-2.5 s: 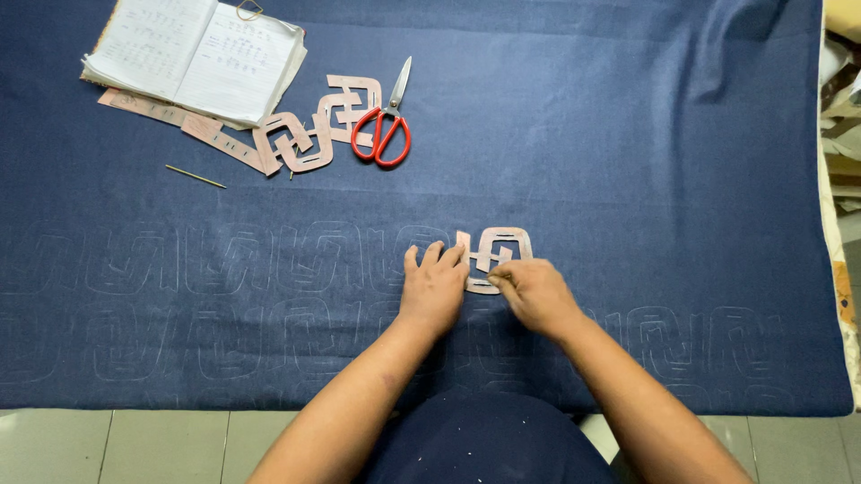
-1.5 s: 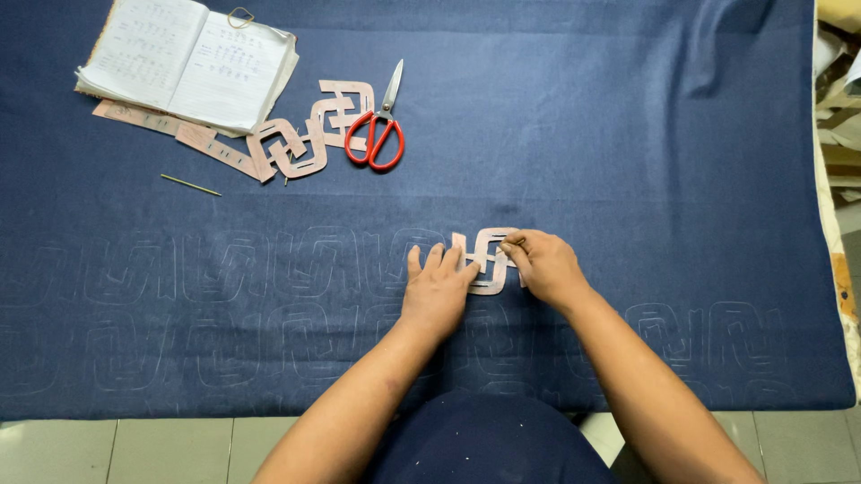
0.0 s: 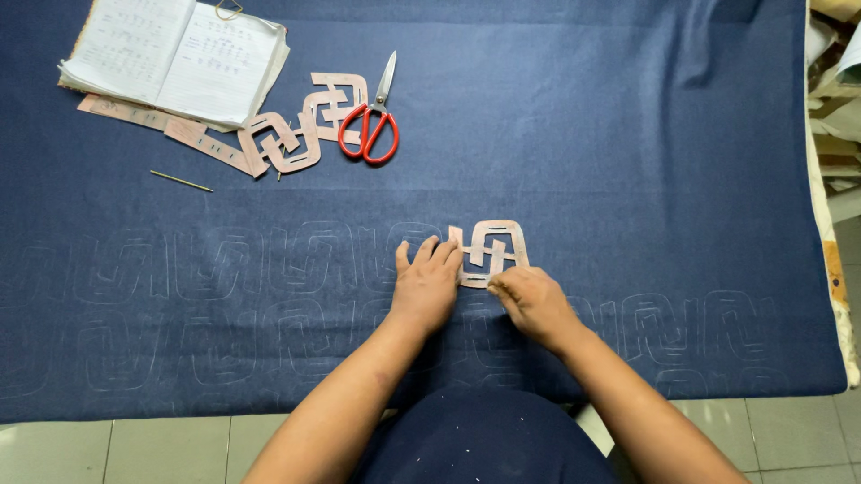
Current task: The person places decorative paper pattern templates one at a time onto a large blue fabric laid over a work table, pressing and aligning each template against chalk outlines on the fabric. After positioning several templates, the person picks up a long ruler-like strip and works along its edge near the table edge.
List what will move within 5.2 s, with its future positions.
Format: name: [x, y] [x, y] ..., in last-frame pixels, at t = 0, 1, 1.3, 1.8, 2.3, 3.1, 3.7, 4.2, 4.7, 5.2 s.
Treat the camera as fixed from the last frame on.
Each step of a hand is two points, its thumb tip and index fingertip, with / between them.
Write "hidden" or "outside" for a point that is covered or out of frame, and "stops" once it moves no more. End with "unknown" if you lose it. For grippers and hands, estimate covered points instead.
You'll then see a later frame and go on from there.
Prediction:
thin gold marking pen refill: [492, 284] [481, 252] [479, 250] [482, 232] [500, 218] [539, 274] [527, 275] [523, 278] [529, 269] [523, 234]
left hand: [452, 272]/[459, 247] [463, 282]/[459, 260] [462, 282]/[460, 261] [467, 278]/[475, 260] [473, 282]/[492, 258] [474, 284]/[495, 263] [471, 283]/[493, 262] [470, 285]/[492, 264] [469, 277]/[484, 249] [462, 279]/[477, 258]
right hand: [492, 289]/[494, 284] [484, 252]/[487, 249] [483, 254]/[482, 248] [486, 234]/[483, 229] [500, 215]/[499, 214] [541, 279]/[539, 273] [527, 278]/[528, 271] [526, 282]/[524, 276] [527, 271]/[526, 269] [523, 234]/[524, 232]

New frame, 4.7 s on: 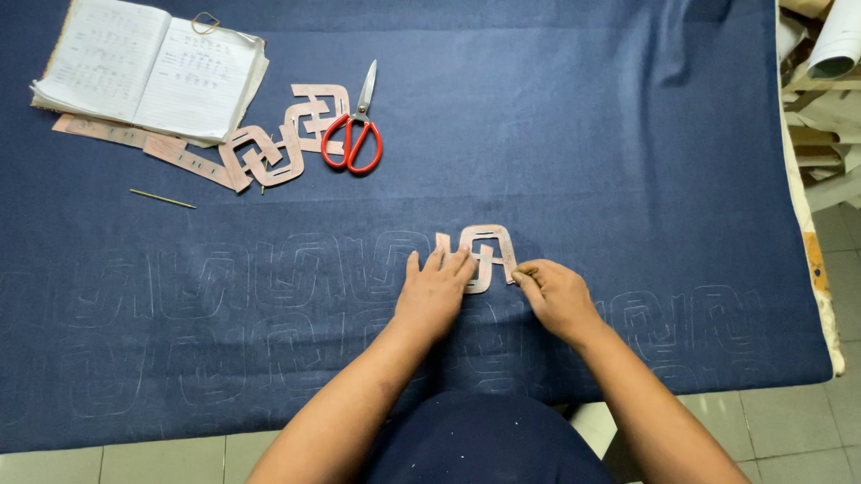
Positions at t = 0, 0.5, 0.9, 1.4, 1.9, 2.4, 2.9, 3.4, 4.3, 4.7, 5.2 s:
pink S-shaped paper pattern template: [476, 257] [476, 257] [476, 257] [476, 257] [476, 257] [476, 257] [476, 257] [476, 257] [463, 255] [470, 286] [498, 322]
thin gold marking pen refill: [519, 272] [512, 237] [471, 238] [488, 254] [485, 273] [478, 272] [486, 280] [497, 227] [496, 248] [495, 257] [523, 279]
left hand: [460, 283]/[474, 253] [453, 285]/[468, 263] [451, 287]/[466, 263] [448, 275]/[459, 247] [453, 283]/[458, 247] [451, 285]/[458, 247] [454, 285]/[466, 257] [449, 300]/[463, 259] [438, 293]/[457, 258] [431, 283]/[436, 247] [476, 307]/[480, 275]
right hand: [517, 274]/[517, 272] [512, 238]/[513, 235] [472, 241]/[471, 236] [493, 256]/[488, 251] [488, 276]/[485, 270] [480, 278]/[479, 274] [487, 283]/[487, 278] [497, 228]/[494, 226] [479, 257]/[483, 224] [487, 271]/[500, 268] [512, 304]/[516, 270]

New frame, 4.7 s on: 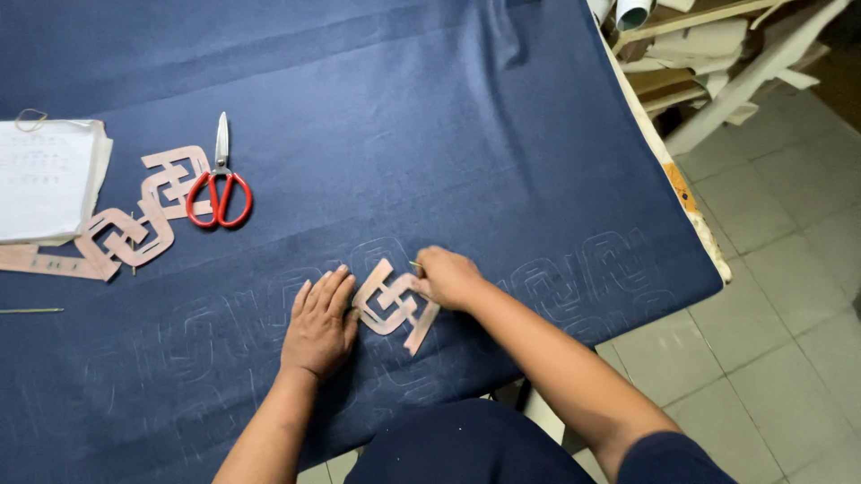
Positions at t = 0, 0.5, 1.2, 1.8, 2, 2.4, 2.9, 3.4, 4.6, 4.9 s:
pink S-shaped paper pattern template: [396, 301] [428, 328] [426, 345] [454, 256] stops
thin gold marking pen refill: [416, 265] [444, 279] [444, 300] [497, 238] [498, 237] [498, 241] [500, 242] [503, 244] [506, 247] [494, 239]
left hand: [357, 309]/[351, 273] [408, 320]/[403, 287] [417, 317]/[393, 293] [419, 294]/[421, 266] [414, 290]/[419, 265] [414, 291]/[420, 265] [414, 291]/[420, 265] [415, 293]/[420, 265] [436, 292]/[423, 272] [447, 292]/[441, 289]
right hand: [411, 281]/[424, 274] [440, 306]/[435, 272] [438, 323]/[449, 307] [482, 245]/[491, 238] [481, 244]/[489, 237] [482, 245]/[484, 234] [485, 247]/[484, 235] [486, 248]/[484, 237] [487, 256]/[488, 237] [482, 246]/[484, 232]

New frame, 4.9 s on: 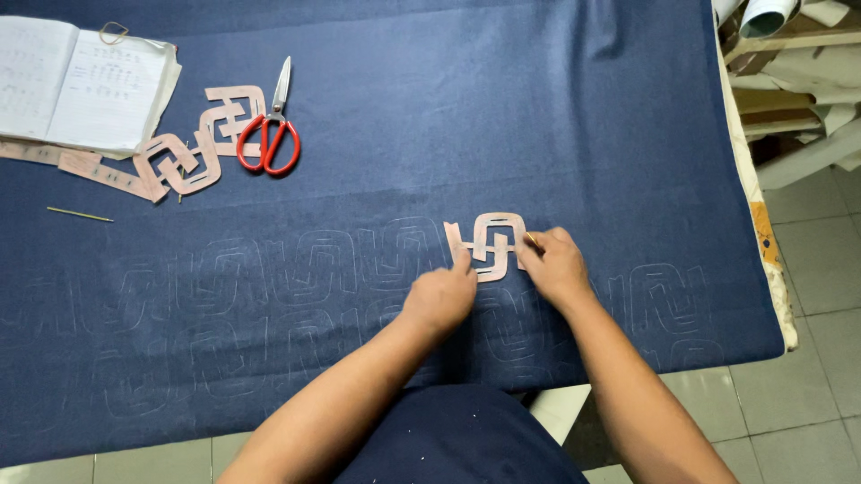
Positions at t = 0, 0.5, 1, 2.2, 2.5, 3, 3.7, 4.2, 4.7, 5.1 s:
thin gold marking pen refill: [533, 241] [456, 250] [451, 217] [476, 243] [480, 267] [501, 242] [503, 228] [519, 233] [521, 250] [507, 272]
left hand: [472, 284]/[466, 278] [471, 299]/[462, 260] [467, 292]/[468, 269] [460, 272]/[460, 271] [457, 274]/[460, 272] [466, 273]/[476, 258] [466, 273]/[478, 255] [465, 274]/[477, 256] [462, 277]/[477, 253] [459, 276]/[477, 254]
right hand: [519, 244]/[524, 231] [453, 254]/[455, 254] [450, 217]/[450, 218] [477, 241]/[478, 239] [481, 268]/[482, 265] [501, 245]/[503, 241] [504, 230]/[505, 229] [516, 235]/[518, 232] [519, 251]/[520, 246] [507, 277]/[508, 272]

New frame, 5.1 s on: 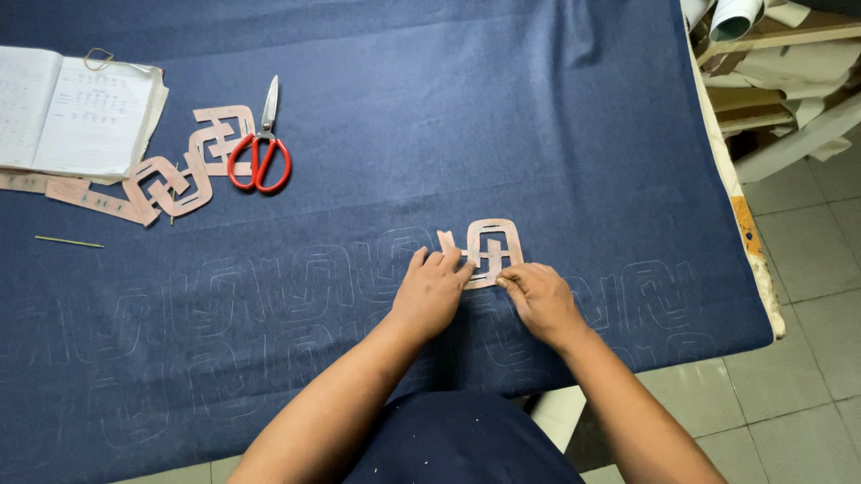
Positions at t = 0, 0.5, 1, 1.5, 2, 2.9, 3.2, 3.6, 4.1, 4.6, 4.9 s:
thin gold marking pen refill: [502, 277] [481, 284] [467, 269] [475, 258] [474, 235] [519, 228] [530, 267] [531, 270] [525, 273] [519, 262] [517, 250]
left hand: [454, 284]/[471, 261] [433, 280]/[458, 271] [452, 279]/[455, 278] [456, 281]/[458, 275] [456, 282]/[467, 270] [467, 287]/[490, 273] [463, 288]/[488, 272] stops
right hand: [502, 282]/[503, 277] [481, 289]/[481, 282] [468, 271]/[468, 269] [477, 260]/[477, 256] [476, 235]/[475, 234] [518, 228]/[516, 226] [532, 268]/[530, 264] [531, 272]/[530, 266] [527, 274]/[525, 270] [520, 265]/[519, 262] [519, 251]/[518, 247]

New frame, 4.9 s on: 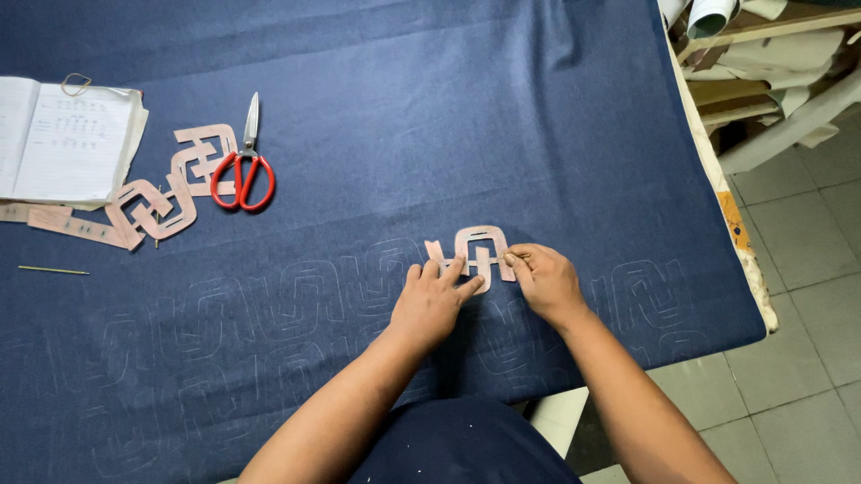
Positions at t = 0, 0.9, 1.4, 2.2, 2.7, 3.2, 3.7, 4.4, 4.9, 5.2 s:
thin gold marking pen refill: [509, 254] [477, 258] [480, 270] [481, 274] [480, 250] [507, 241] [496, 229] [488, 275] [477, 278] [521, 258]
left hand: [452, 295]/[480, 278] [450, 291]/[466, 263] [443, 286]/[456, 258] [445, 285]/[457, 254] [443, 292]/[463, 269] [445, 290]/[463, 268] [445, 292]/[463, 270] [447, 294]/[457, 256] [439, 292]/[454, 256] [434, 293]/[445, 256]
right hand: [511, 255]/[509, 251] [477, 259]/[478, 255] [483, 273]/[481, 268] [484, 278]/[478, 272] [484, 252]/[481, 247] [505, 241]/[507, 239] [497, 227]/[493, 225] [489, 278]/[486, 273] [479, 283]/[477, 278] [521, 254]/[512, 255]

